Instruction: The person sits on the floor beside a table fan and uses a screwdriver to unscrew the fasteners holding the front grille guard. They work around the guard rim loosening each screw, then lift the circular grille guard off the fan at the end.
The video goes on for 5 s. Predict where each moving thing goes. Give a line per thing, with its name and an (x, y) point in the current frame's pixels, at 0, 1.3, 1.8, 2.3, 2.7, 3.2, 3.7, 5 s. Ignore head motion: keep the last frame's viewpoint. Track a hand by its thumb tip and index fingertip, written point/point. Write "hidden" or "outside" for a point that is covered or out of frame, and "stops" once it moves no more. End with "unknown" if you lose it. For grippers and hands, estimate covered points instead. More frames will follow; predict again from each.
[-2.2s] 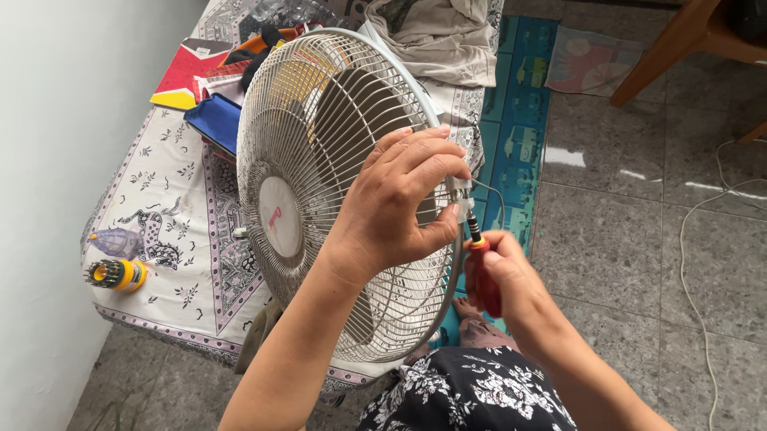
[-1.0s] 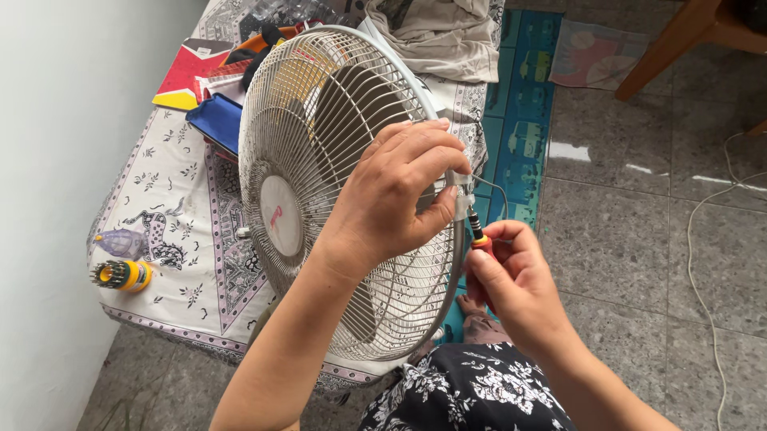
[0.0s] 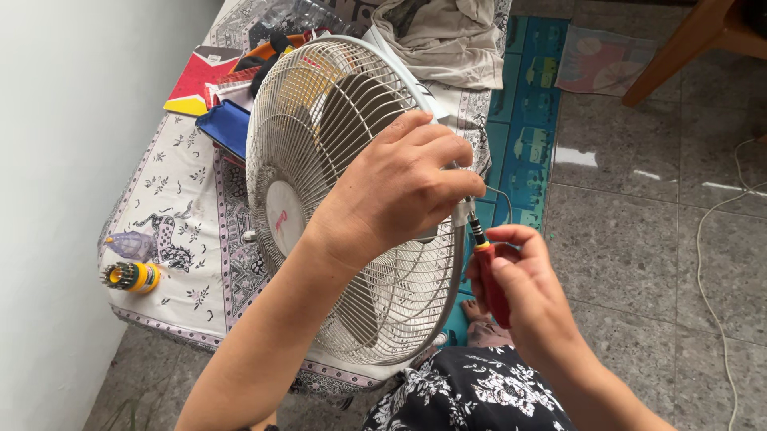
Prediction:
left hand: (458, 195)/(469, 191) (458, 201)/(470, 198) (454, 191)/(468, 199) (458, 190)/(463, 204) (456, 185)/(457, 196) (459, 186)/(458, 198) (461, 187)/(455, 202) (464, 183)/(476, 187)
right hand: (496, 264)/(492, 238) (491, 262)/(502, 221) (472, 268)/(510, 236) (496, 268)/(489, 242) (485, 273)/(512, 240) (495, 269)/(473, 265) (500, 271)/(471, 266) (498, 278)/(474, 261)

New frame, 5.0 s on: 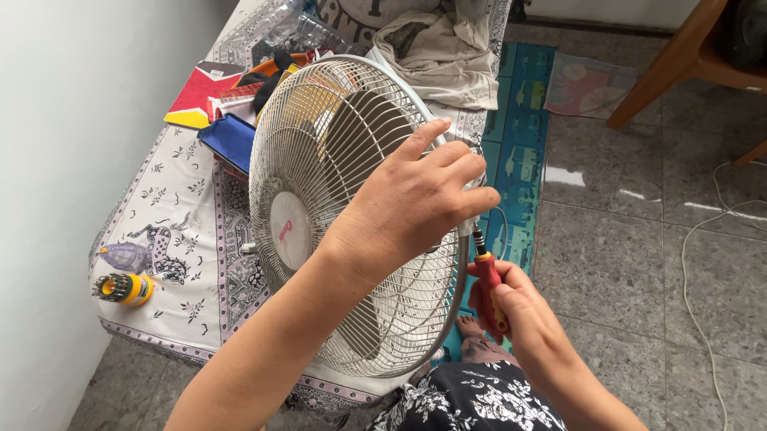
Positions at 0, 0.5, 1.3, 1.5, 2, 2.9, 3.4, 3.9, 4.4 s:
red and yellow screwdriver: (489, 279) (487, 277) (492, 279) (497, 289) (505, 286) (462, 243) (448, 232) (434, 209) (374, 185)
grey plastic grille rim band: (427, 115) (431, 118) (459, 267) (464, 279) (443, 290) (427, 297) (413, 295) (395, 292) (374, 310)
left hand: (467, 195)/(478, 199) (465, 194)/(463, 205) (464, 219)/(469, 213) (467, 235)/(478, 229) (447, 244)/(458, 238) (417, 257)/(425, 212) (407, 255)/(420, 226) (390, 246)/(402, 217) (368, 268)/(387, 241)
right hand: (497, 289)/(473, 272) (474, 298)/(483, 273) (485, 295)/(486, 279) (482, 301)/(489, 289) (477, 299)/(495, 297) (432, 274)/(445, 220) (435, 260)/(425, 217) (431, 236)/(409, 206) (383, 214)/(370, 211)

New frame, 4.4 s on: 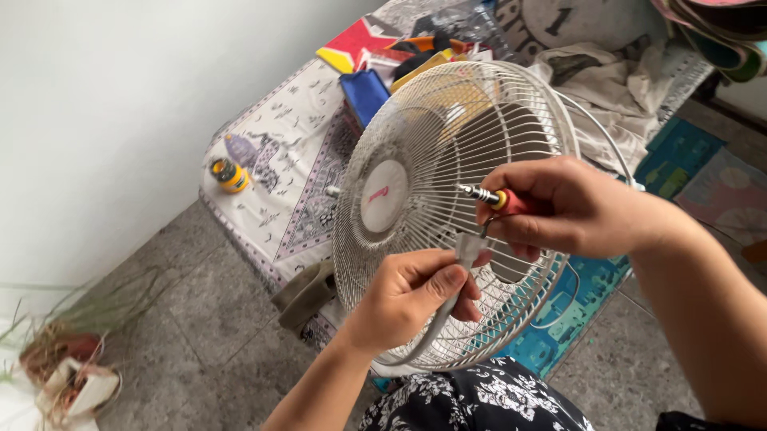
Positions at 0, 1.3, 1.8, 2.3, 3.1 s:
red and yellow screwdriver: (506, 201) (641, 49) outside (587, 0) (593, 61)
grey plastic grille rim band: (443, 309) (446, 24) (383, 38) (213, 124) outside
left hand: (459, 270)/(484, 256) (170, 309)/(202, 287) (69, 262)/(101, 262) outside/(69, 219) (327, 201)/(331, 193)
right hand: (502, 232)/(487, 222) (606, 71)/(633, 65) outside unknown

